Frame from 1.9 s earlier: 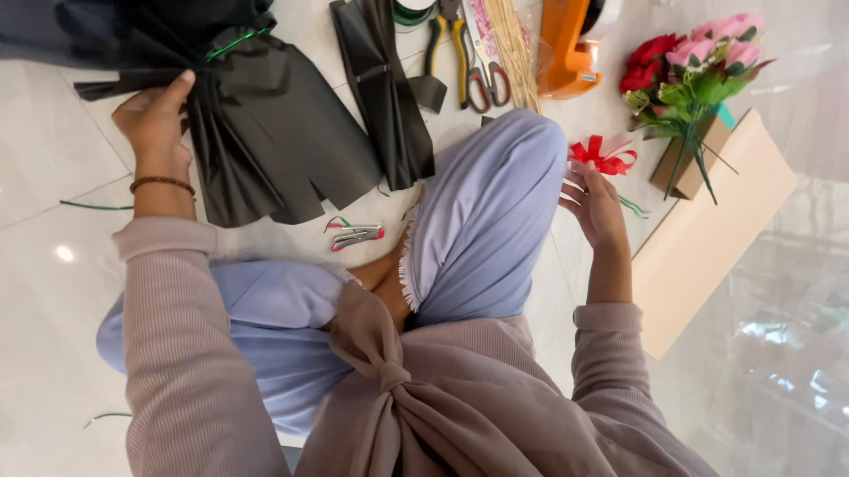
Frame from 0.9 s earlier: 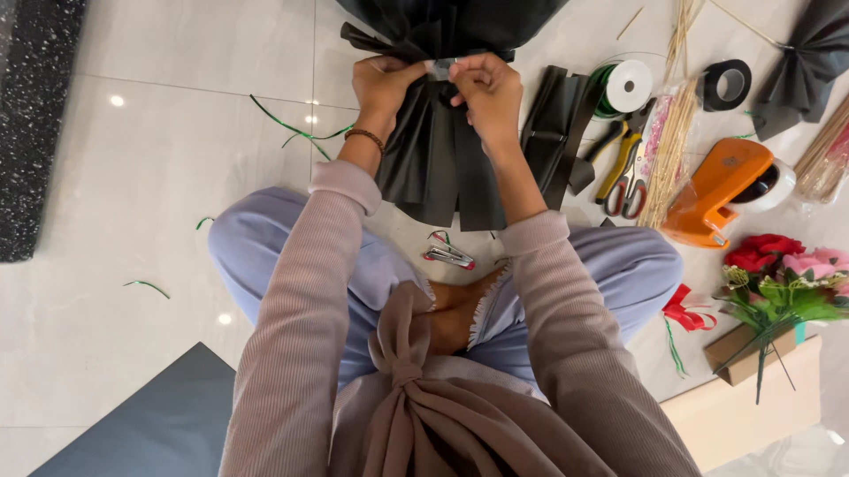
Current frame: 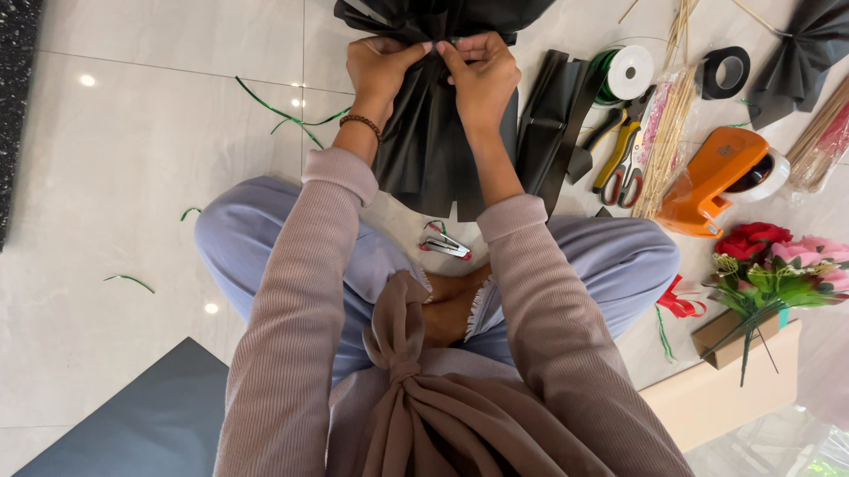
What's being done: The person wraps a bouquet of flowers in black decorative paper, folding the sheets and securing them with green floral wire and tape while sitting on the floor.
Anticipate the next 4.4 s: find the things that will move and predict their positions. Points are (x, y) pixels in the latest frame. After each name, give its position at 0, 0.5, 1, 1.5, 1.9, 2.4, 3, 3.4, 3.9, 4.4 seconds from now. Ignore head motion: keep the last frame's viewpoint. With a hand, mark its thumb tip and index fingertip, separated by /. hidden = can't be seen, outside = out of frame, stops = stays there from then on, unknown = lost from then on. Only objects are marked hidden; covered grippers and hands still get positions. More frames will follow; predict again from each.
left hand: (441, 41)/(420, 56) (443, 38)/(417, 56) (441, 41)/(422, 55) (441, 41)/(414, 46) (441, 43)/(401, 44) (444, 48)/(393, 54) (445, 53)/(411, 34) (437, 57)/(411, 39) (433, 56)/(403, 45) (429, 50)/(401, 61)
right hand: (439, 41)/(458, 52) (447, 50)/(460, 61) (435, 41)/(455, 53) (436, 43)/(468, 62) (455, 34)/(468, 64) (442, 66)/(426, 48) (468, 96)/(435, 46) (764, 218)/(777, 219) (722, 228)/(715, 228) (713, 250)/(717, 257)

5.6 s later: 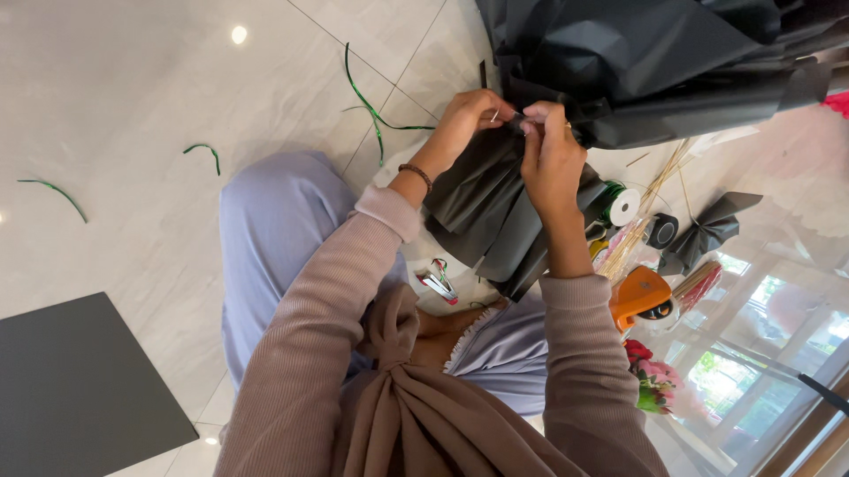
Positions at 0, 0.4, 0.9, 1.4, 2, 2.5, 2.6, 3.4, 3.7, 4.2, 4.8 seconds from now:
bouquet wrapped in black paper: (557, 106) (554, 106) (551, 109) (551, 108) (551, 112) (551, 111) (549, 112) (549, 122) (550, 123) (558, 135) (559, 148)
left hand: (511, 101)/(523, 114) (517, 113)/(509, 115) (508, 106)/(495, 105) (513, 103)/(502, 102) (513, 103)/(496, 103) (514, 104)/(498, 102) (516, 105)/(501, 100) (526, 110)/(501, 103) (528, 107)/(506, 101) (534, 133)/(518, 120) (534, 139)/(520, 128)
right hand: (531, 132)/(531, 122) (523, 138)/(528, 120) (524, 140)/(524, 117) (522, 139)/(522, 116) (523, 139)/(521, 117) (522, 138)/(520, 115) (521, 138)/(521, 115) (587, 166)/(587, 166) (568, 151)/(567, 153) (570, 161)/(557, 156) (572, 176)/(559, 162)

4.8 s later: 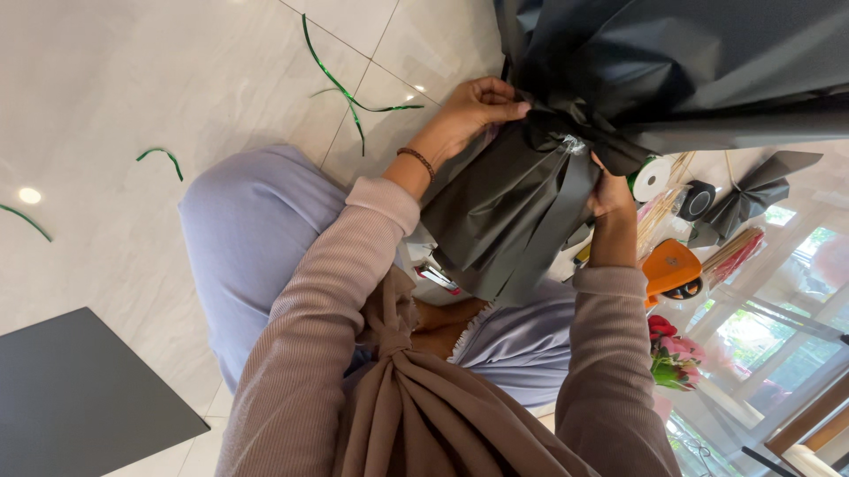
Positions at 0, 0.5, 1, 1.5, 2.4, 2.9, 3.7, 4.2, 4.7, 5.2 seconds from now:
bouquet wrapped in black paper: (573, 119) (575, 123) (560, 117) (552, 115) (588, 119) (568, 128) (598, 168) (574, 142) (534, 118) (539, 114)
left hand: (541, 113)/(525, 99) (532, 103)/(526, 98) (502, 113)/(496, 101) (487, 129)/(509, 116) (534, 133)/(517, 108) (550, 137)/(518, 111) (496, 121)/(490, 119) (527, 123)/(533, 121) (506, 120)/(519, 117) (501, 127)/(522, 115)
right hand: (590, 148)/(576, 130) (593, 149)/(580, 131) (579, 138)/(562, 124) (570, 139)/(562, 118) (548, 125)/(554, 117) (570, 98)/(585, 111) (681, 212)/(670, 214) (558, 173)/(558, 144) (545, 166)/(540, 136) (577, 179)/(567, 154)

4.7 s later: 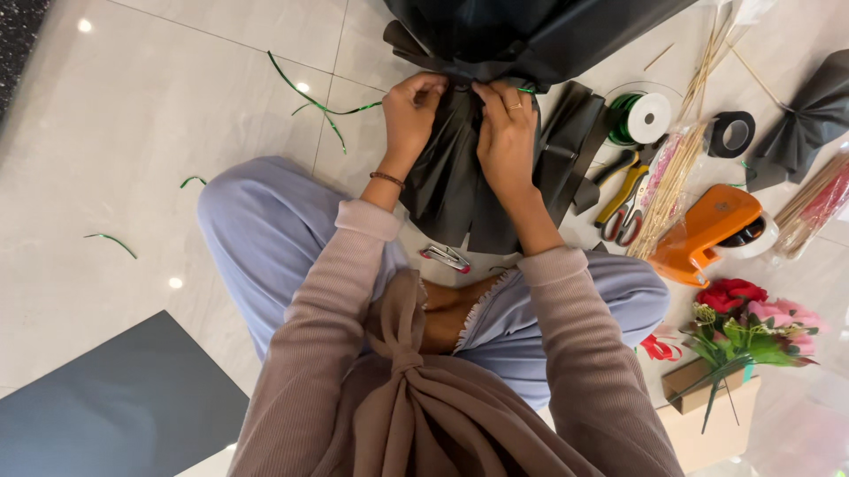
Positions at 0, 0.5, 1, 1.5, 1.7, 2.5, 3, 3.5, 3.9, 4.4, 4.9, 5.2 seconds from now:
bouquet wrapped in black paper: (475, 82) (486, 80) (486, 80) (486, 80) (486, 80) (486, 80) (486, 80) (486, 80) (488, 86) (485, 87) (491, 91) (497, 88)
pleated black paper sheet: (568, 148) (568, 148) (568, 148) (568, 148) (568, 148) (584, 151) (540, 119) (568, 140) stops
piece of clear tape: hidden hidden hidden hidden hidden hidden hidden hidden (704, 279) (650, 234) (570, 167) (477, 93)
left hand: (445, 89)/(455, 82) (435, 93)/(452, 79) (455, 70)/(462, 70) (420, 120)/(418, 125) (458, 218)/(462, 220) (437, 177)/(440, 159) (561, 124)/(542, 106) (453, 119)/(465, 106) (465, 95)/(481, 91) (466, 99)/(478, 87) stops
right hand: (491, 119)/(475, 93) (519, 120)/(494, 96) (734, 372)/(739, 366) (715, 324)/(718, 318) (659, 194)/(656, 185) (604, 157)/(605, 154) (558, 124)/(557, 122) (677, 173)/(684, 156) (716, 280)/(706, 276) (686, 283)/(681, 289) (587, 169)/(578, 150) (492, 96)/(494, 92)

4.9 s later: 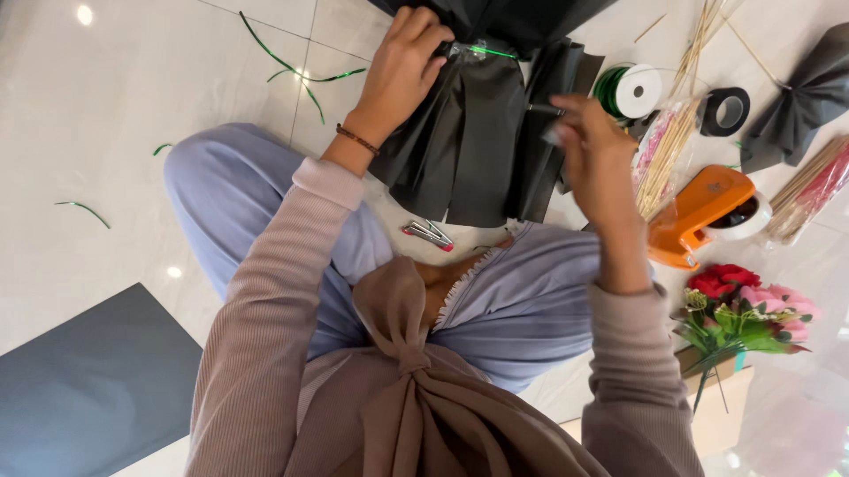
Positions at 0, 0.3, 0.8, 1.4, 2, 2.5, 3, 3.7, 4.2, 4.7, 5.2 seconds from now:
piece of clear tape: (552, 133) (456, 53) (453, 47) hidden hidden hidden hidden hidden hidden hidden hidden
left hand: (445, 62)/(453, 46) (445, 62)/(451, 49) (445, 57)/(450, 46) (443, 59)/(452, 45) (427, 74)/(450, 50) (465, 116)/(468, 69) (328, 127)/(334, 109) (396, 75)/(414, 51) (413, 56)/(428, 41) (446, 111)/(463, 87) (526, 122)/(528, 89)
right hand: (569, 135)/(560, 113) (471, 57)/(473, 52) (461, 51)/(475, 52) (470, 52)/(461, 51) (508, 90)/(485, 59) (742, 382)/(745, 380) (732, 286)/(746, 281) (673, 195)/(675, 185) (601, 163)/(600, 151) (689, 222)/(684, 215) (539, 101)/(585, 97)

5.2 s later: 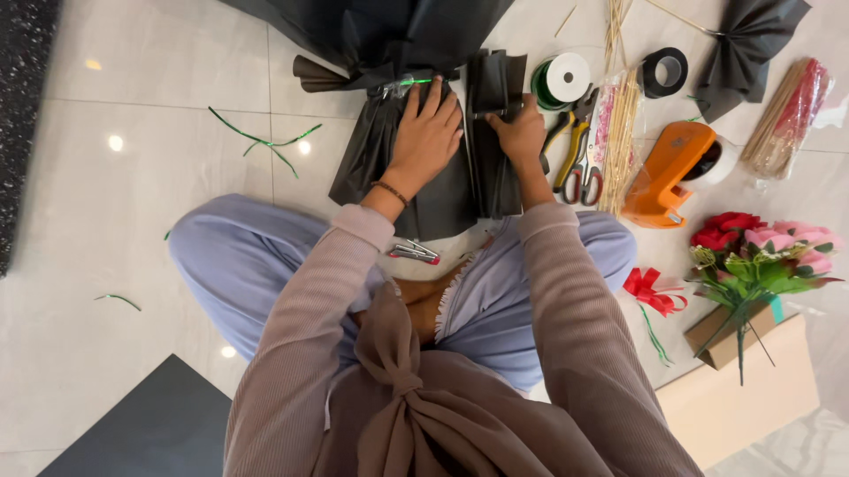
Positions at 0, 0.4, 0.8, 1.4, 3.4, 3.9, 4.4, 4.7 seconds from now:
bouquet wrapped in black paper: (405, 82) (384, 88) (391, 95) (383, 98) hidden hidden hidden (383, 161)
pleated black paper sheet: (495, 119) (469, 128) (428, 110) (424, 101) hidden hidden hidden (445, 164)
left hand: (468, 135)/(462, 107) (418, 132)/(417, 123) (421, 109)/(414, 104) (417, 98)/(417, 100) (211, 162)/(221, 150) (213, 157)/(220, 152) (213, 161)/(222, 157) (307, 156)/(329, 140)
right hand: (481, 113)/(522, 99) (470, 124)/(472, 113) (430, 105)/(438, 103) (420, 98)/(427, 104) unknown

